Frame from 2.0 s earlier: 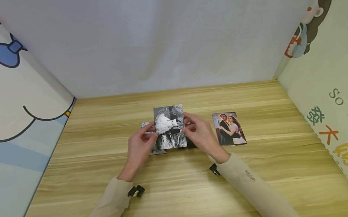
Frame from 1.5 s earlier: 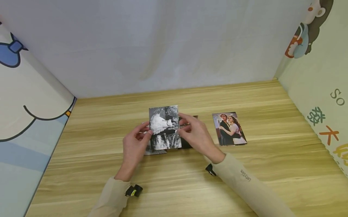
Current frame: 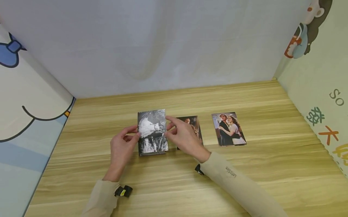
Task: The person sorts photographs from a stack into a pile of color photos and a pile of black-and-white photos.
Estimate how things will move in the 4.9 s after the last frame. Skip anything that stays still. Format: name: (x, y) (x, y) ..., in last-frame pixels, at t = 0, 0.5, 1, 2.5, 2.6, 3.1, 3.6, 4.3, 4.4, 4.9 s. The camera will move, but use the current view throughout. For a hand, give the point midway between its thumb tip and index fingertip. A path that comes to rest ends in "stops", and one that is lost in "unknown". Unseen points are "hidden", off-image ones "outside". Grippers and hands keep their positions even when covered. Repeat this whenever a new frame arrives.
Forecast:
black-and-white photo of a figure in white: (153, 131) (151, 132) (152, 133) (152, 136) stops
right hand: (163, 124) (162, 126) (162, 127) (162, 129) (162, 129) (161, 129) (161, 131) (161, 132) (161, 130) (163, 125)

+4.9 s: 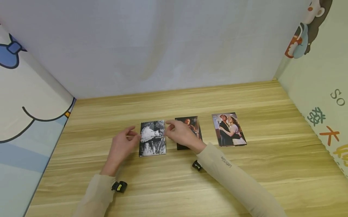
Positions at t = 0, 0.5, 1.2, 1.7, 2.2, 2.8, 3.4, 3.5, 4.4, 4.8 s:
left hand: (138, 129) (140, 126) (155, 126) (166, 126) (175, 128) (181, 132) (183, 135) (184, 136) (184, 135) (183, 132)
right hand: (164, 125) (169, 121) (184, 121) (193, 119) (195, 121) (196, 125) (193, 128) (192, 129) (194, 122) (198, 121)

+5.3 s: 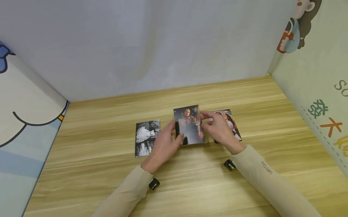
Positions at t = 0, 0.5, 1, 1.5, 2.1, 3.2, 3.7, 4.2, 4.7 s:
dark color portrait photo: (189, 125) (196, 123) (207, 125) (215, 126) (220, 126) (227, 125) (228, 128) (229, 129) (229, 131)
left hand: (177, 125) (181, 124) (191, 125) (198, 129) (203, 128) (211, 127) (212, 130) stops
right hand: (198, 117) (205, 115) (216, 117) (223, 118) (228, 118) (234, 118) (234, 120) (234, 122) (234, 123)

